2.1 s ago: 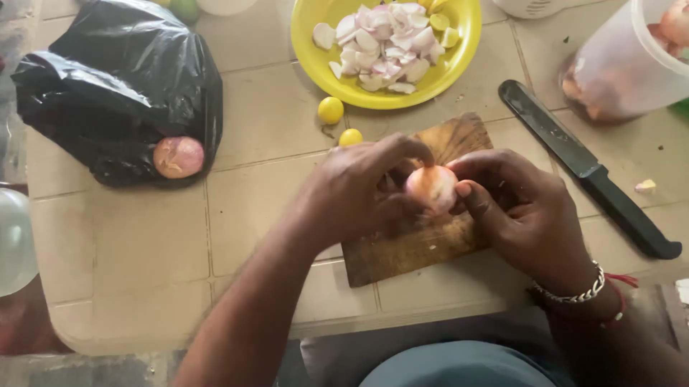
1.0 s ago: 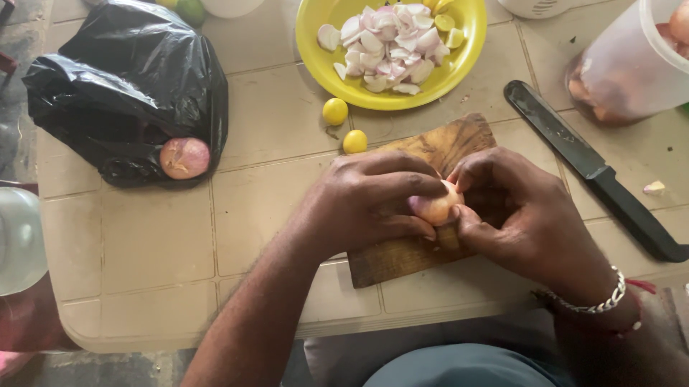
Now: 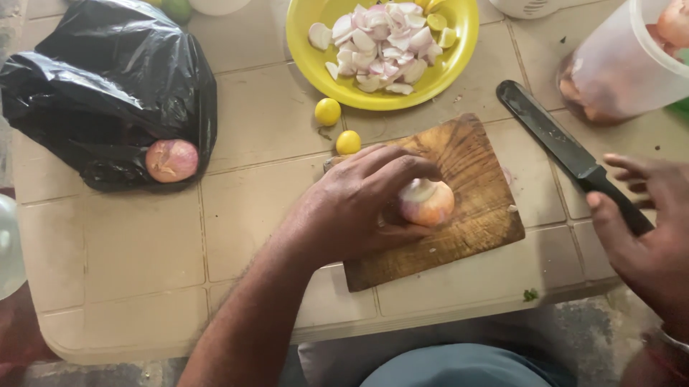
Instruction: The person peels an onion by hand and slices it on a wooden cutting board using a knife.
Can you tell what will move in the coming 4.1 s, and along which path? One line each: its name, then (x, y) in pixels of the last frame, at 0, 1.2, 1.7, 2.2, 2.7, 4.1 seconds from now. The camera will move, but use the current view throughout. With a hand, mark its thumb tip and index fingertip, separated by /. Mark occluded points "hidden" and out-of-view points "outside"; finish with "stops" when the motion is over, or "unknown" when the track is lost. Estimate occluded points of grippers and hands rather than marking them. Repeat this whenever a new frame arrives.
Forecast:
black-handled knife: (588, 174) (503, 236) (506, 243) (485, 212) (509, 171) (481, 200)
left hand: (425, 236)/(431, 173) (434, 228)/(413, 185) (436, 227)/(421, 181) (438, 231)/(411, 196) (437, 238)/(415, 203) (438, 235)/(424, 203)
right hand: (595, 196)/(615, 161) (540, 297)/(537, 252) (532, 304)/(531, 260) (515, 268)/(511, 220) (543, 230)/(523, 194) (523, 253)/(522, 216)

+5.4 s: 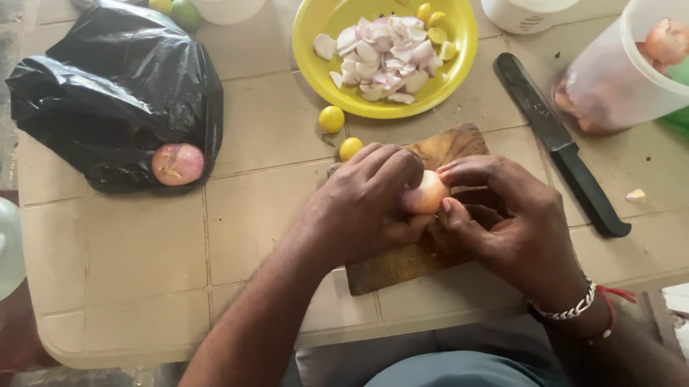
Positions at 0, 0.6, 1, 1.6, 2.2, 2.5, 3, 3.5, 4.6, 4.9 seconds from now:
left hand: (419, 218)/(413, 179) (422, 218)/(404, 184) (421, 223)/(408, 189) (416, 213)/(411, 173) (415, 207)/(417, 178) (411, 211)/(405, 182) (399, 197)/(399, 185) (398, 204)/(391, 189) (403, 215)/(400, 199) (407, 211)/(404, 200)
right hand: (448, 204)/(448, 173) (448, 208)/(446, 179) (444, 211)/(443, 180) (444, 217)/(441, 169) (428, 214)/(440, 179) (426, 217)/(435, 186) (424, 220)/(429, 190) (425, 219)/(433, 189) stops

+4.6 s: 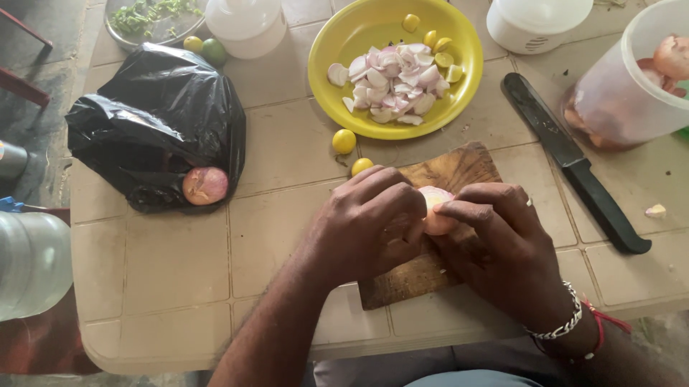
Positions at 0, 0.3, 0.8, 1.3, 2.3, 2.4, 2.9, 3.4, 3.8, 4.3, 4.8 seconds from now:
partly peeled red onion: (435, 210) (434, 210) (436, 210) (435, 212) (441, 207) (442, 207) (441, 211) (443, 211) (442, 214) (451, 211) (457, 212)
left hand: (413, 232)/(408, 217) (416, 229)/(411, 218) (417, 225)/(407, 220) (418, 219)/(408, 213) (407, 218)/(407, 199) (420, 229)/(423, 194) (429, 242)/(428, 210) (420, 218)/(424, 194) (418, 215)/(413, 211) (417, 215)/(412, 210) (411, 208)/(411, 204)
right hand: (435, 237)/(447, 207) (435, 237)/(445, 208) (435, 234)/(443, 211) (436, 239)/(446, 208) (447, 230)/(463, 196) (445, 228)/(463, 193) (446, 236)/(459, 199) (448, 235)/(462, 197) (449, 241)/(457, 199) (463, 237)/(471, 193) (471, 238)/(479, 190)

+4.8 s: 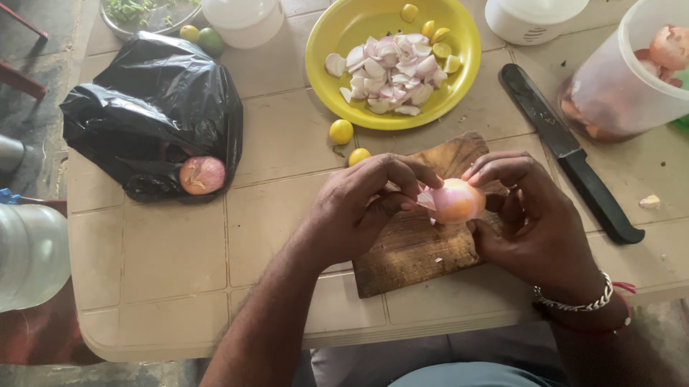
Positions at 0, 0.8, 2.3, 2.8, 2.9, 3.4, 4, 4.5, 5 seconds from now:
partly peeled red onion: (455, 201) (452, 203) (453, 193) (449, 199) (449, 200) (447, 206) stops
left hand: (410, 197)/(409, 192) (430, 216)/(426, 185) (433, 223)/(423, 196) (419, 203)/(434, 186) (430, 218)/(433, 189) (430, 218)/(425, 203) (426, 218)/(415, 195) (439, 224)/(430, 194) (423, 217)/(415, 200)
right hand: (469, 227)/(477, 179) (480, 222)/(454, 180) (446, 216)/(450, 164) (447, 220)/(451, 170) (445, 221)/(451, 174) (444, 220)/(447, 178) (442, 225)/(444, 180) stops

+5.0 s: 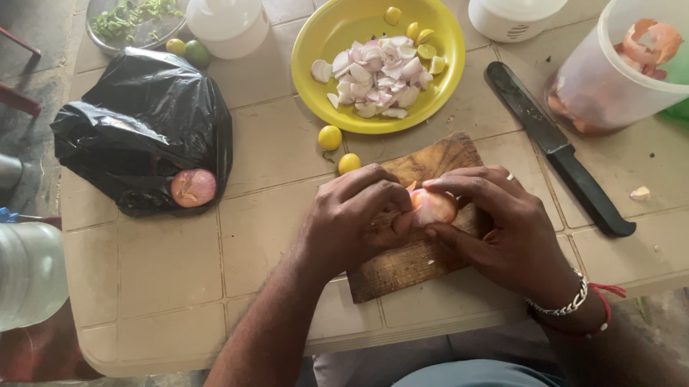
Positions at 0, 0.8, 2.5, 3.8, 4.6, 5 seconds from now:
partly peeled red onion: (433, 207) (439, 192) (411, 195) (412, 200) (411, 207) (411, 205)
left hand: (410, 220)/(400, 204) (399, 207)/(390, 196) (399, 195)/(379, 163) (420, 236)/(407, 169) (431, 255)/(422, 174) (430, 246)/(413, 176)
right hand: (431, 231)/(433, 182) (446, 214)/(461, 172) (414, 207)/(399, 168) (589, 134)/(591, 113) (436, 224)/(444, 193) (430, 222)/(441, 190)

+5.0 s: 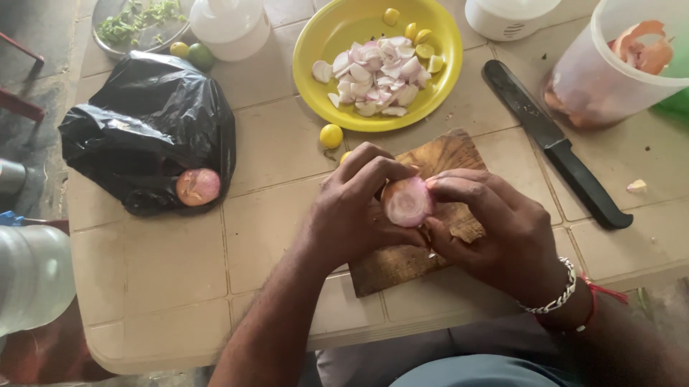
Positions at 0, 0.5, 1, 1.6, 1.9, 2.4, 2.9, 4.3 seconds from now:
left hand: (428, 241)/(409, 173) (424, 244)/(410, 175) (427, 239)/(405, 173) (431, 241)/(411, 177) (428, 243)/(422, 174) (411, 233)/(425, 168) (404, 229)/(416, 163) (412, 233)/(415, 170)
right hand: (427, 218)/(437, 185) (433, 212)/(440, 191) (431, 210)/(440, 198) (445, 198)/(456, 193) (456, 189)/(466, 184) (682, 67)/(674, 71) (608, 85)/(608, 74) (437, 203)/(447, 194)

